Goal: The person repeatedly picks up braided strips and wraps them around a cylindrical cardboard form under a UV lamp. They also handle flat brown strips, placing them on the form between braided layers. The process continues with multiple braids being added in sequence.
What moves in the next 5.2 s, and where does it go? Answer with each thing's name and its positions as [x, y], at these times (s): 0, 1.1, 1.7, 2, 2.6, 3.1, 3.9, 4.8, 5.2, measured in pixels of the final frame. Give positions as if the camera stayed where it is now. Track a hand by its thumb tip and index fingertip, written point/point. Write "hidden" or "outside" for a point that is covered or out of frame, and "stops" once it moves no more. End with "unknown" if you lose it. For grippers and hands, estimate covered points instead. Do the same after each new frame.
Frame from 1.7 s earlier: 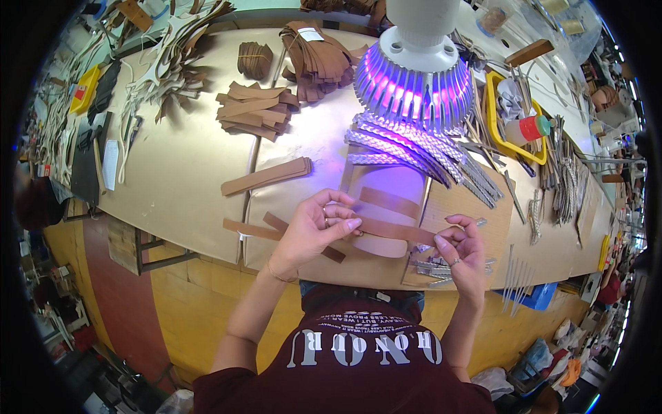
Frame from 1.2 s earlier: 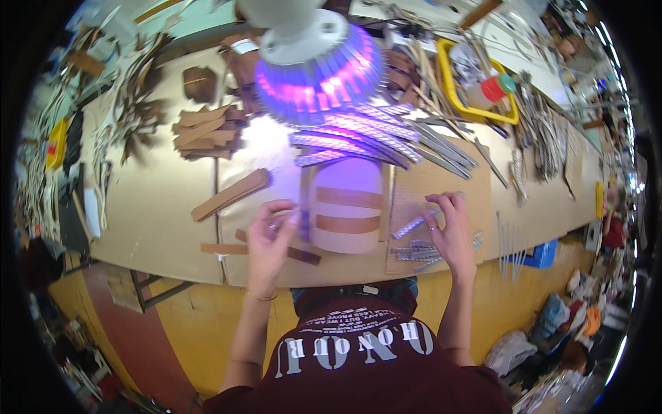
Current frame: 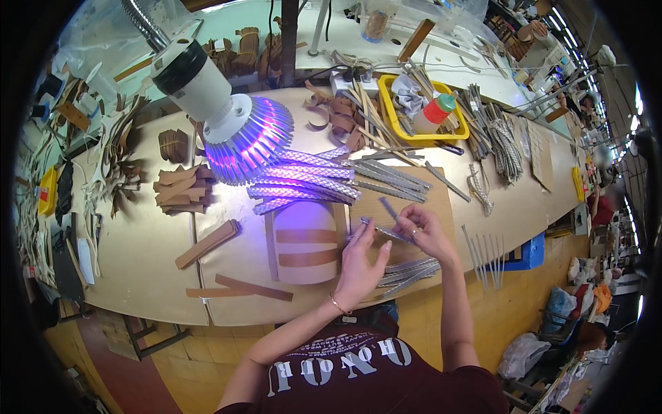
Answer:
silver braided strip: [387, 231] [288, 230] [274, 227] [260, 237] [265, 236] [261, 235] [311, 234] [309, 236] [284, 240]
left hand: [385, 246]/[371, 221] [284, 238]/[280, 213] [288, 265]/[279, 246] [305, 266]/[292, 244] [309, 271]/[298, 247] [306, 268]/[294, 245] [293, 264]/[284, 239] [320, 277]/[302, 244] [322, 280]/[302, 248]
right hand: [402, 218]/[402, 219] [321, 242]/[328, 235] [318, 233]/[332, 230] [305, 235]/[319, 236] [310, 235]/[322, 236] [305, 238]/[319, 237] [348, 241]/[366, 244] [334, 239]/[348, 243] [277, 243]/[293, 238]

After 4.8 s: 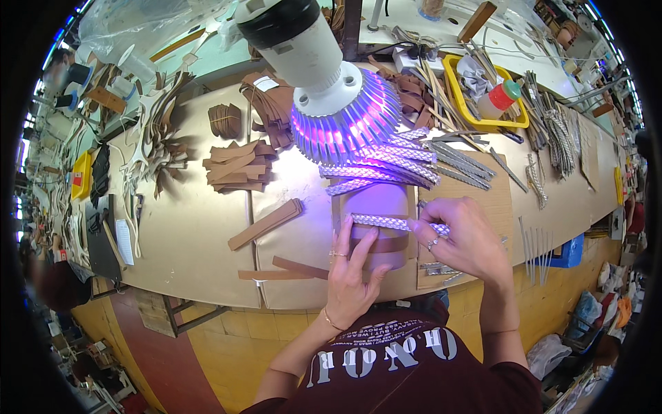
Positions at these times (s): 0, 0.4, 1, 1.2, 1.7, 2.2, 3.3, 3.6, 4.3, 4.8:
silver braided strip: [395, 224] [367, 226] [403, 224] [403, 224] [390, 225] [381, 229] [378, 191] stops
silver braided strip: [425, 205] [425, 205] [425, 205] [425, 205] [425, 205] [425, 205] [438, 213] [441, 215] [460, 223] [402, 198]
left hand: [388, 263]/[373, 228] [388, 265]/[371, 232] [394, 269]/[370, 230] [392, 270]/[367, 230] [388, 273]/[360, 233] [391, 279]/[359, 234] [347, 245]/[336, 223] [347, 252]/[342, 236] [341, 265]/[342, 250] [384, 197]/[382, 173]
right hand: [413, 226]/[424, 230] [357, 229]/[372, 224] [427, 230]/[433, 233] [424, 232]/[432, 235] [408, 230]/[408, 233] [397, 231]/[397, 239] [419, 200]/[417, 199] [451, 231]/[455, 224] [480, 226]/[485, 229] [447, 224]/[449, 213]

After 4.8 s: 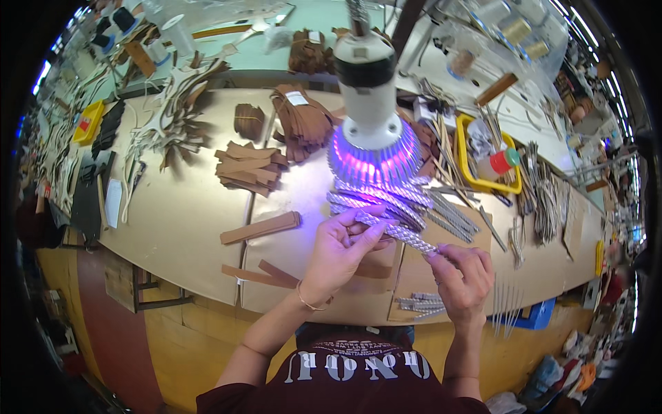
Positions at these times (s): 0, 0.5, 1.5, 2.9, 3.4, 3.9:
silver braided strip: [398, 232] [384, 226] [390, 230] [371, 271] [373, 271] [387, 275]
left hand: [382, 228]/[384, 207] [378, 197]/[373, 184] [366, 236]/[364, 214] [361, 298]/[354, 274] [360, 295]/[351, 266] [349, 293]/[345, 267]
right hand: [430, 263]/[435, 253] [397, 232]/[405, 217] [415, 246]/[418, 235] [369, 269]/[382, 252] [367, 268]/[380, 250] [408, 279]/[420, 278]

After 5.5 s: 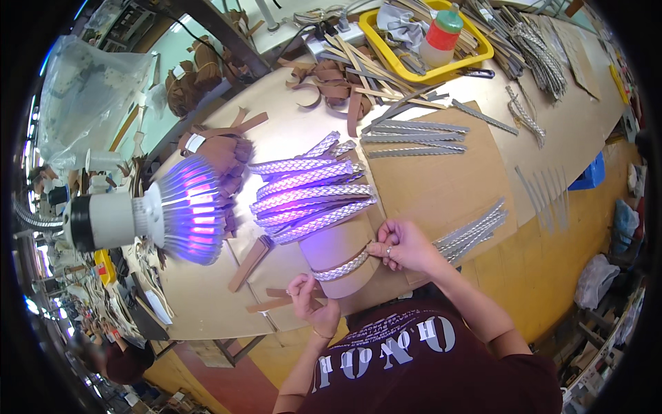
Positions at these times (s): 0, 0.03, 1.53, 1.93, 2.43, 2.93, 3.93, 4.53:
flat brown strip: [287, 293] [287, 293] [287, 293] [287, 293] [287, 293] [287, 293] [287, 293] [309, 283]
silver braided strip: [344, 268] [346, 266] [320, 223] [320, 212] stops
bunch of silver braided strips: [470, 234] [470, 234] [470, 234] [470, 234] [470, 234] [446, 237] [435, 217] [429, 214]
left hand: [329, 284]/[314, 273] [330, 283]/[314, 272] [285, 233]/[252, 213] [288, 248]/[263, 239] outside outside [279, 307]/[281, 305] [281, 281]/[275, 281]
right hand: [364, 246]/[380, 243] [365, 244]/[380, 241] [398, 183]/[408, 166] [404, 167]/[417, 145] [451, 194]/[455, 190] [455, 255]/[455, 225] [457, 209]/[459, 200] [444, 198]/[445, 179]

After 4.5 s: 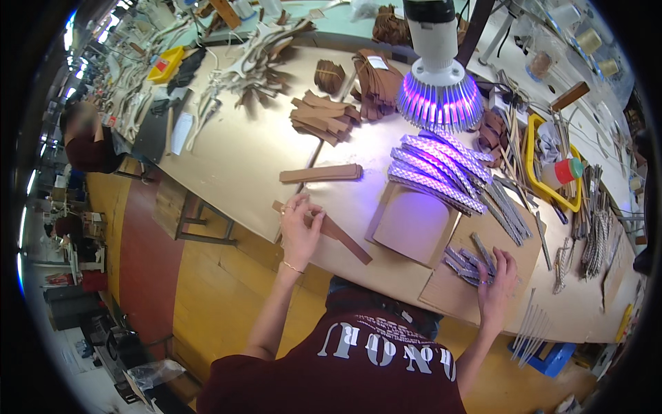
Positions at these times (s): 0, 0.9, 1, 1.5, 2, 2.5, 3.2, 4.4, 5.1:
flat brown strip: [339, 235] [415, 227] stops
silver braided strip: hidden hidden hidden [480, 259] [473, 218] [445, 164] [427, 232] [428, 224] [426, 229]
bunch of silver braided strips: [471, 265] [493, 278] stops
left hand: [320, 213]/[315, 209] [383, 213]/[378, 195] [383, 214]/[377, 196] [358, 202]/[356, 185] [433, 216]/[431, 177] [418, 166]/[412, 142] [408, 268]/[401, 225] [407, 267]/[405, 228] [406, 267]/[406, 229]
right hand: [485, 265]/[496, 253] [450, 238]/[450, 239] [452, 238]/[454, 237] [485, 272]/[493, 269] [490, 249]/[500, 243] [454, 191]/[465, 176] [430, 231]/[438, 228] [429, 221]/[441, 219] [428, 230]/[438, 228]

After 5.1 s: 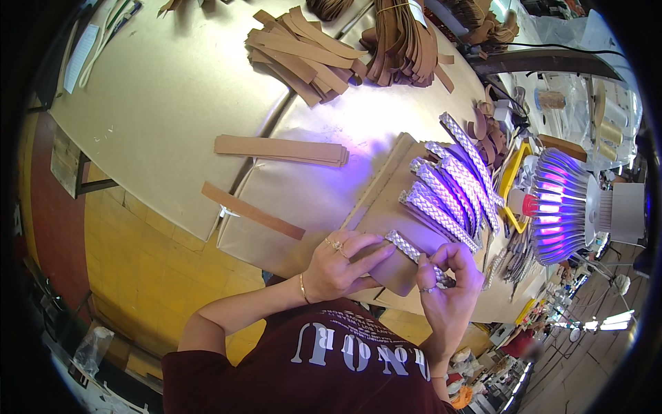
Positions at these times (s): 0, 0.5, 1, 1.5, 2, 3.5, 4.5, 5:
flat brown strip: [407, 248] [407, 248] [407, 248] [407, 248] [407, 248] [403, 257] [411, 260] [425, 282]
silver braided strip: [416, 255] [418, 258] [411, 259] [392, 247] [375, 238] [393, 262] [407, 254] [422, 274]
left hand: [377, 279]/[391, 247] [377, 275]/[392, 235] [358, 259]/[375, 226] [341, 249]/[362, 216] [335, 247]/[354, 214] [391, 281]/[369, 195] [408, 268]/[419, 263] [411, 282]/[425, 269]
right hand: [423, 262]/[436, 265] [422, 261]/[436, 260] [436, 268]/[436, 271] [425, 258]/[415, 262] [409, 245]/[393, 246] [444, 259]/[427, 270] [429, 270]/[425, 258] [422, 289]/[418, 277]

